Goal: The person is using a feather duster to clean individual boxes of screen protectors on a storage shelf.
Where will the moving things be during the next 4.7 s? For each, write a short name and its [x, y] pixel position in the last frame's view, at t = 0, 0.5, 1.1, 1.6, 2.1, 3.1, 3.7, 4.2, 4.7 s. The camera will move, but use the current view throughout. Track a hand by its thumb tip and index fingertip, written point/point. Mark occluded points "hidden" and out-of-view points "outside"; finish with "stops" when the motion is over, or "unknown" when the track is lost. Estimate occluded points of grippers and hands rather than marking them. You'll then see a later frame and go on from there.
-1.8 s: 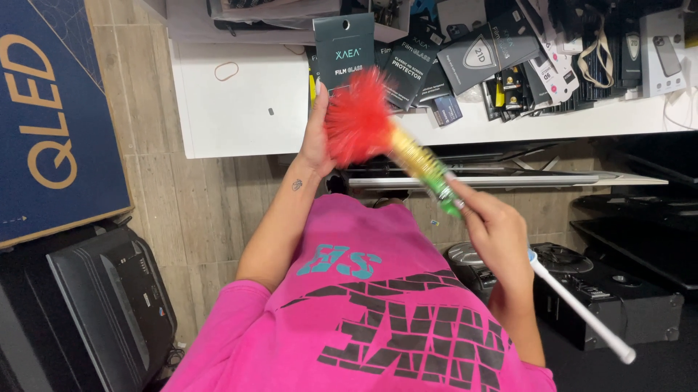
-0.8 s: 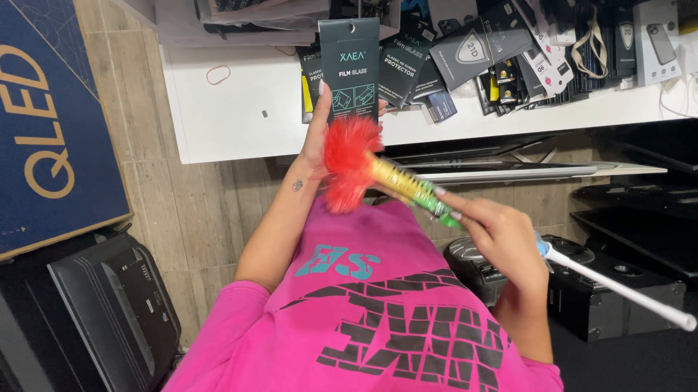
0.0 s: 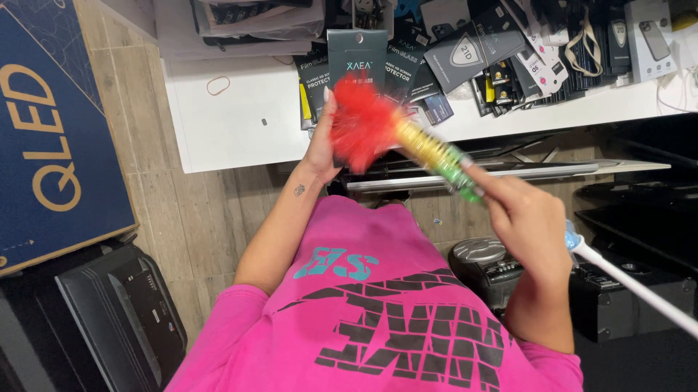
red feather duster with white handle: [452, 170] [449, 173] [493, 130] [494, 134] [505, 134] [467, 158] [432, 199] [421, 210] [432, 189]
black XAEA screen protector box: [357, 93] [367, 100] [374, 116] [377, 113] [374, 112] [373, 109] [355, 82] stops
left hand: [338, 87]/[383, 105] [332, 96]/[389, 118] [349, 105]/[395, 125] [353, 105]/[397, 126] [349, 101]/[395, 122] [347, 96]/[391, 105] [337, 75]/[384, 99] [330, 82]/[379, 86] [330, 84]/[378, 89]
right hand: [478, 196]/[459, 177] [495, 194]/[470, 166] [523, 170]/[500, 136] [524, 174]/[501, 140] [535, 174]/[512, 140] [497, 199]/[472, 166] [474, 212]/[452, 192] [461, 220]/[440, 199] [468, 207]/[447, 188]

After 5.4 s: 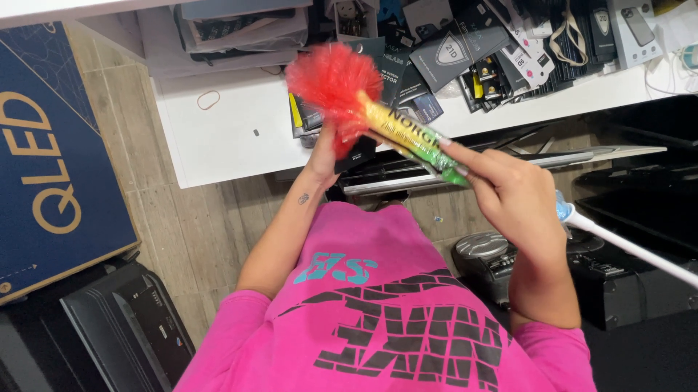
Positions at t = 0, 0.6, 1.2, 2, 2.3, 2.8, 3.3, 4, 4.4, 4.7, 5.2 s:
red feather duster with white handle: [432, 154] [461, 133] [413, 142] [445, 142] [437, 157] [466, 140] [456, 139] [443, 168] [447, 166] [442, 175] [436, 188]
black XAEA screen protector box: [351, 103] [344, 98] [367, 112] [352, 120] [357, 130] [354, 127] [358, 131] [351, 125] [347, 117] [335, 107] [321, 98]
left hand: [330, 110]/[371, 108] [319, 95]/[373, 100] [388, 134]/[367, 98] [324, 114]/[377, 108] [326, 116]/[379, 112] [320, 117]/[383, 117] [331, 127]/[386, 125] [326, 116]/[374, 114] [323, 102]/[361, 96] [311, 97]/[356, 87] [300, 95]/[339, 81]
right hand: [472, 163]/[453, 144] [478, 155]/[473, 124] [421, 161]/[420, 137] [466, 169]/[457, 142] [473, 173]/[458, 151] [495, 174]/[473, 144] [494, 177]/[471, 145] [491, 189]/[467, 155] [471, 195]/[453, 173] [466, 204]/[448, 183] [457, 218]/[438, 194]

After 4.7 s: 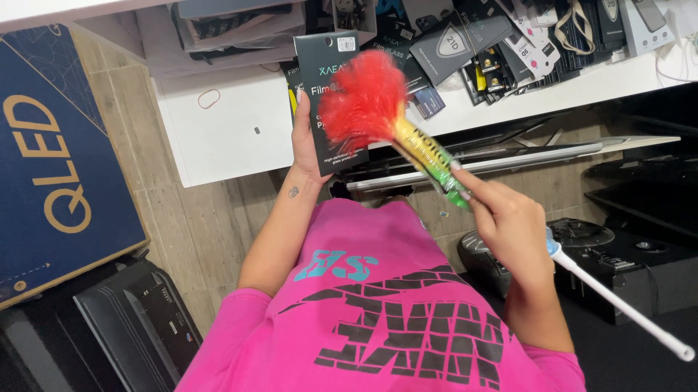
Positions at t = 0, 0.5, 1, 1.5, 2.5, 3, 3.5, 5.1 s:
red feather duster with white handle: [441, 171] [435, 184] [436, 180] [439, 169] [439, 159] [450, 141] [439, 140] [506, 212]
black XAEA screen protector box: [330, 105] [317, 96] [316, 98] [322, 100] [339, 110] [352, 119] [356, 125] [448, 75]
left hand: [306, 95]/[351, 84] [295, 93]/[335, 78] [297, 92]/[333, 77] [299, 96]/[339, 81] [313, 94]/[356, 92] [322, 105]/[362, 97] [328, 107]/[370, 106] [439, 83]/[442, 77]
right hand: [466, 200]/[447, 179] [457, 214]/[437, 190] [463, 210]/[442, 187] [462, 203]/[443, 179] [461, 190]/[441, 169] [469, 175]/[452, 149] [469, 165]/[452, 142] [526, 226]/[513, 207]

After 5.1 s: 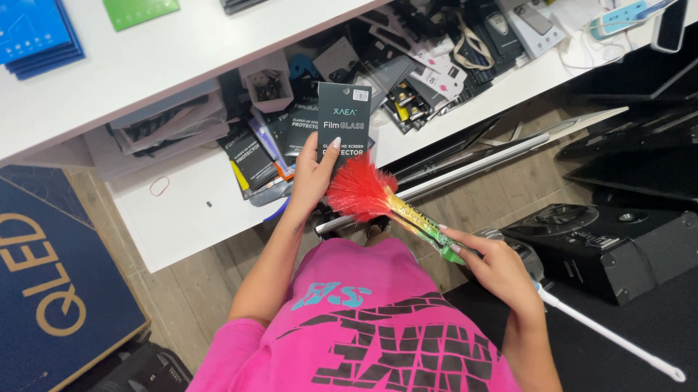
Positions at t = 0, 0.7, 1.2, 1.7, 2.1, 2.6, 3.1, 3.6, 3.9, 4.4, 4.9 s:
red feather duster with white handle: [436, 235] [494, 241] [507, 221] [499, 199] [477, 194] [454, 202] [423, 206] [366, 224] [350, 231] [336, 245] [346, 208]
black XAEA screen protector box: [344, 128] outside hidden hidden hidden hidden hidden hidden hidden hidden hidden
black XAEA screen protector box: [303, 128] [303, 128] [303, 128] [303, 128] [303, 128] [290, 132] [304, 137] [241, 171] [217, 177] [226, 188] [236, 212]
left hand: [336, 138]/[340, 130] outside unknown
right hand: [455, 245]/[442, 229] [513, 244]/[491, 232] [526, 223]/[505, 212] [515, 202]/[494, 188] [493, 197]/[472, 184] [471, 210]/[452, 194] [440, 219]/[427, 201] [387, 232]/[371, 215] [372, 240]/[356, 221] [361, 248]/[343, 235] [373, 226]/[353, 210]

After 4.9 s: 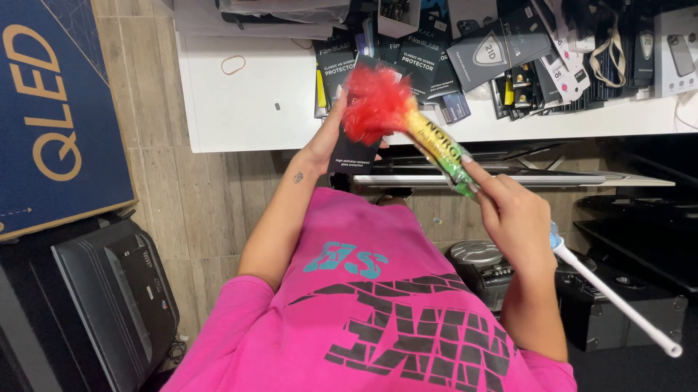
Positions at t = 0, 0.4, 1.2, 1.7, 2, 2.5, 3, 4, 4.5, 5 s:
red feather duster with white handle: [454, 167] [452, 168] [468, 159] [455, 188] [459, 198] [447, 197] [461, 178] [450, 184] [435, 197] [435, 195]
black XAEA screen protector box: [361, 122] [365, 131] [368, 133] [377, 124] [377, 121] [375, 111] [365, 106] [354, 85] [359, 89] [368, 95]
left hand: [345, 86]/[381, 107] [354, 102]/[390, 132] [353, 105]/[392, 129] [352, 100]/[394, 132] [355, 99]/[381, 113] [346, 84]/[397, 108] [338, 82]/[387, 97] [327, 85]/[373, 87] [332, 80]/[378, 84] [337, 81]/[394, 93]
right hand: [474, 194]/[460, 171] [482, 190]/[465, 167] [494, 196]/[478, 160] [497, 206]/[474, 177] [499, 212]/[476, 184] [487, 216]/[463, 188] [487, 210]/[467, 183] [475, 210]/[457, 189] [470, 212]/[452, 191] [472, 202]/[454, 179]

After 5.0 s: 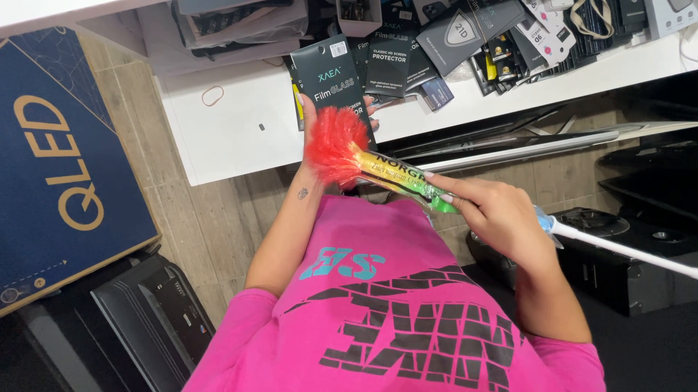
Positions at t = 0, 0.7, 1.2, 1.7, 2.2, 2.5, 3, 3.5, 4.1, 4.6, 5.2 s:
red feather duster with white handle: [419, 187] [439, 137] [435, 141] [436, 142] [458, 125] [455, 135] [464, 130] [448, 136] [438, 166] [442, 173] [454, 211]
black XAEA screen protector box: [335, 100] [346, 114] [352, 118] [354, 118] [353, 116] [353, 115] [352, 113] [352, 115] [344, 105] [339, 103] [345, 103]
left hand: [300, 94]/[360, 93] [312, 98]/[367, 99] [326, 108]/[367, 108] [319, 103]/[373, 103] [318, 104]/[374, 104] [317, 100]/[375, 102] [315, 99]/[378, 103] [313, 98]/[374, 99] [310, 93]/[366, 88] [302, 96]/[359, 90] [306, 88]/[372, 96]
right hand: [458, 188]/[436, 168] [469, 161]/[455, 135] [465, 158]/[450, 133] [470, 164]/[453, 135] [471, 153]/[458, 124] [476, 159]/[463, 130] [481, 164]/[466, 133] [472, 169]/[457, 143] [468, 189]/[452, 165] [468, 200]/[452, 179] [488, 216]/[465, 193]

